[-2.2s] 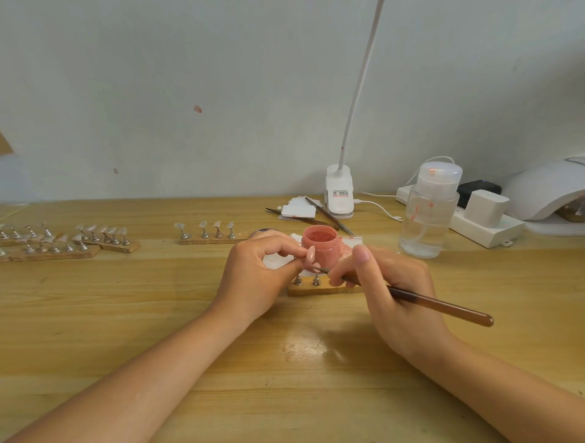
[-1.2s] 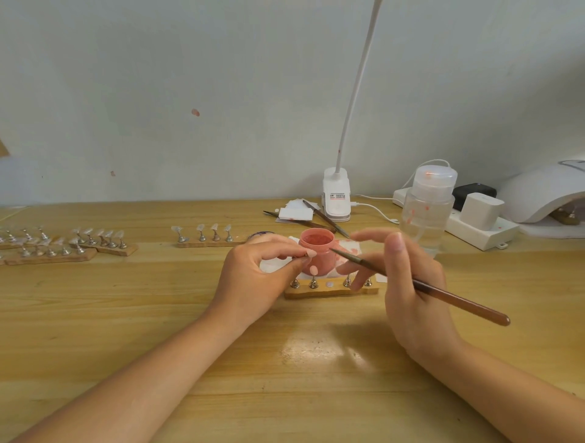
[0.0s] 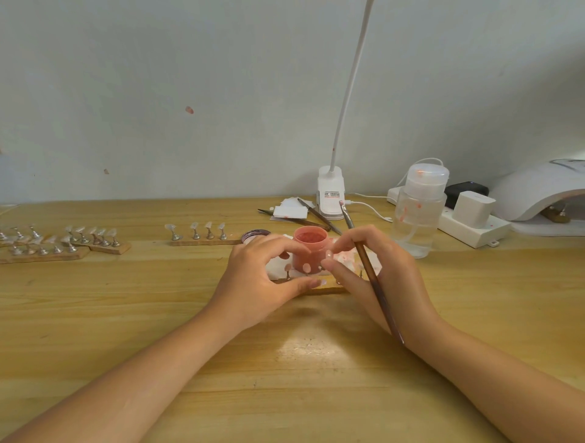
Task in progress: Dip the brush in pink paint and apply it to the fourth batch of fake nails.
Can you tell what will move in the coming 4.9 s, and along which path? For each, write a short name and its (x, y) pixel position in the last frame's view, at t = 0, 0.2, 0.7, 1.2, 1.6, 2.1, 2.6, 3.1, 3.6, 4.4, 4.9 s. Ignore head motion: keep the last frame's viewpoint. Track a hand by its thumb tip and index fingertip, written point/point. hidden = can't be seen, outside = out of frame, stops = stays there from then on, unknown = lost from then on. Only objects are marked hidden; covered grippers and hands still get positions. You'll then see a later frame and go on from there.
brown-handled nail brush: (371, 274) (369, 278) (363, 278) (377, 276) (376, 284) (365, 291) (372, 282) (364, 188) (328, 205) (378, 182) (394, 261)
fake nail on metal stand: (327, 257) (327, 264) (322, 274) stops
fake nail on metal stand: (340, 275) (340, 275) (340, 275) (340, 274) (339, 269) (324, 267) (313, 260) (299, 250) stops
left hand: (330, 284)/(321, 255) (327, 291)/(305, 261) (320, 291)/(306, 265) (317, 291)/(304, 263) (323, 289)/(305, 264) (327, 275)/(320, 271) (319, 266)/(323, 258) (304, 254)/(312, 249) (302, 257)/(305, 249) (300, 257)/(304, 245) (304, 259)/(307, 239)
right hand: (319, 262)/(334, 250) (321, 268)/(331, 255) (313, 275)/(324, 260) (335, 276)/(340, 263) (332, 276)/(333, 262) (315, 278)/(323, 260) (325, 257)/(325, 241) (325, 180)/(323, 206) (286, 206)/(318, 219) (345, 169)/(359, 194) (348, 222)/(330, 230)

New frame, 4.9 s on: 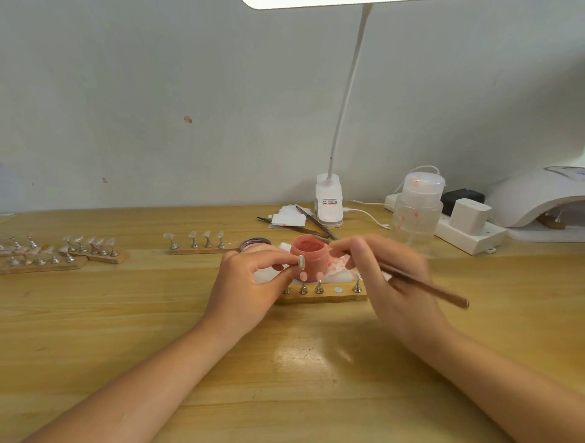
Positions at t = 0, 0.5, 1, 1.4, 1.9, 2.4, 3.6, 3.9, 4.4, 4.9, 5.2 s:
brown-handled nail brush: (391, 271) (390, 301) (385, 298) (384, 296) (387, 299) (390, 300) (398, 296) (388, 301) (378, 303) stops
left hand: (302, 269)/(305, 249) (301, 268)/(309, 258) (296, 267)/(307, 257) (296, 267)/(306, 257) (298, 268)/(307, 257) (300, 269)/(309, 259) (299, 266)/(307, 255) (299, 267)/(300, 261) stops
right hand: (345, 233)/(327, 241) (358, 249)/(323, 286) (356, 248)/(322, 280) (351, 249)/(320, 275) (352, 248)/(321, 278) (354, 248)/(320, 281) (363, 248)/(330, 276) (357, 249)/(323, 276) (346, 255)/(316, 283) stops

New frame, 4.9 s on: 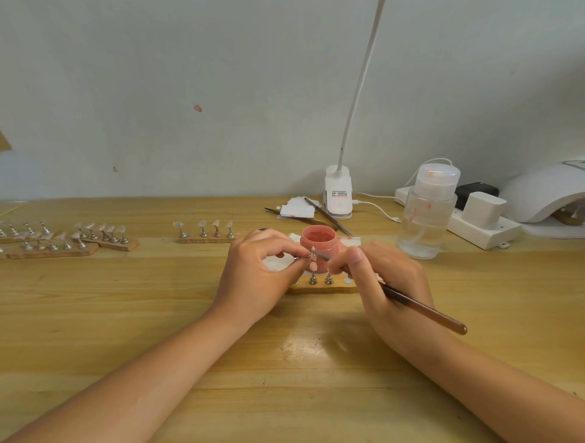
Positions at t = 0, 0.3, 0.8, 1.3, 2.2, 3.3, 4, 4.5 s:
brown-handled nail brush: (388, 290) (391, 291) (390, 289) (394, 287) (403, 287) (402, 287) (403, 279) (394, 288)
right hand: (355, 243)/(327, 270) (356, 244)/(328, 273) (354, 242)/(326, 267) (360, 242)/(329, 268) (365, 241)/(332, 273) (365, 240)/(331, 275) (367, 229)/(334, 261) (362, 240)/(327, 267)

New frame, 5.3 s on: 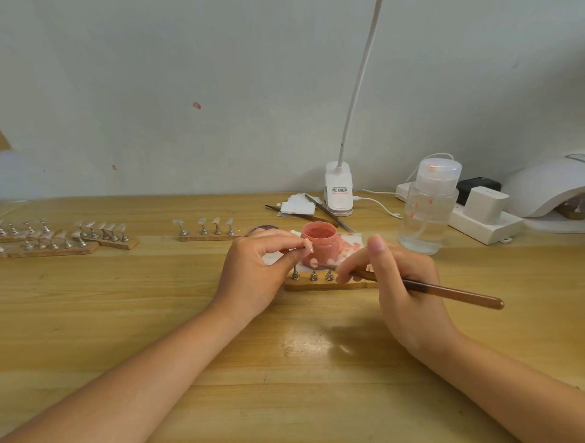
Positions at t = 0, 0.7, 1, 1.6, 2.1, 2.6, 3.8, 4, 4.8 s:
brown-handled nail brush: (408, 284) (393, 280) (395, 282) (395, 281) (412, 278) (403, 279) (395, 283) (402, 283) (403, 272)
left hand: (308, 250)/(314, 235) (313, 252)/(320, 241) (312, 252)/(323, 245) (313, 255)/(324, 248) (314, 255)/(321, 255) (309, 252)/(319, 249) (315, 259)/(315, 249) (313, 257)/(314, 247) (319, 254)/(323, 239)
right hand: (373, 235)/(335, 271) (363, 235)/(329, 262) (362, 233)/(328, 261) (362, 235)/(328, 263) (367, 229)/(338, 266) (361, 233)/(330, 269) (355, 238)/(330, 272) (363, 235)/(332, 266) (357, 228)/(340, 231)

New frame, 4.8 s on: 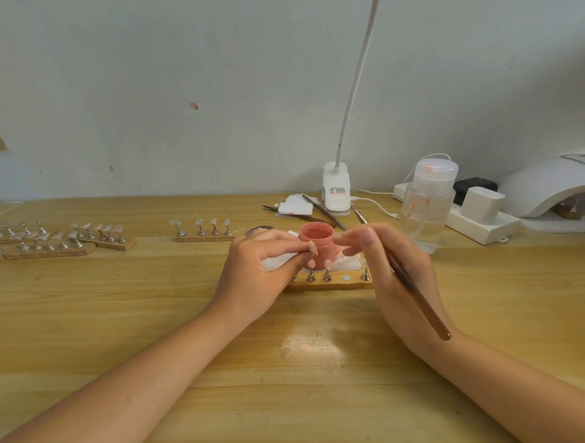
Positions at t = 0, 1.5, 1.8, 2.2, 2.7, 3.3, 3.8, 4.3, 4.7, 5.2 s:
brown-handled nail brush: (399, 272) (398, 264) (394, 267) (405, 260) (414, 262) (401, 266) (382, 270) (378, 185) (339, 199) (374, 185)
fake nail on metal stand: (312, 248) (348, 268) (347, 271) stops
fake nail on metal stand: (366, 272) hidden hidden hidden (364, 270) (349, 248) (322, 255) (304, 242) stops
left hand: (316, 255)/(320, 239) (331, 284)/(295, 253) (323, 285)/(296, 260) (323, 286)/(295, 261) (321, 286)/(294, 259) (335, 265)/(329, 244) (322, 260)/(334, 253) (306, 248)/(313, 237) (302, 247)/(311, 240) (302, 248)/(310, 242)
right hand: (353, 229)/(337, 231) (342, 263)/(352, 248) (341, 267)/(349, 254) (348, 266)/(357, 246) (361, 266)/(363, 252) (338, 254)/(353, 238) (323, 255)/(330, 231) (340, 166)/(331, 196) (296, 201)/(328, 217) (340, 170)/(355, 197)

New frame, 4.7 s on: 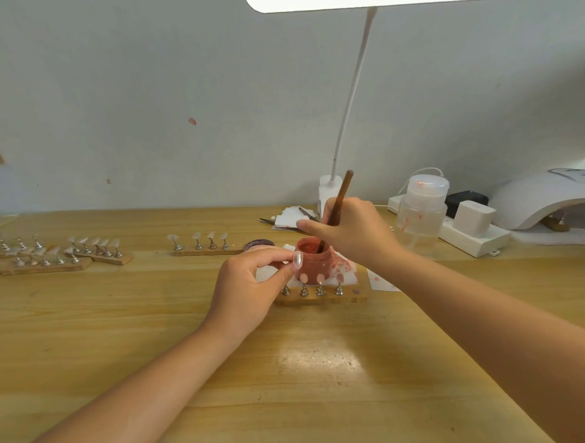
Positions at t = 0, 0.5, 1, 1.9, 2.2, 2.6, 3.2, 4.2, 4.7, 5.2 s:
brown-handled nail brush: (335, 215) (369, 201) (401, 211) (395, 284) (393, 281) (384, 281) (400, 277) (373, 302) (386, 295) (392, 283)
right hand: (293, 217)/(324, 232) (335, 186)/(350, 212) (370, 185)/(357, 206) (359, 238)/(324, 271) (357, 234)/(322, 267) (349, 236)/(318, 271) (349, 234)/(334, 251) (323, 261)/(308, 275) (349, 248)/(320, 281) (356, 239)/(325, 273)

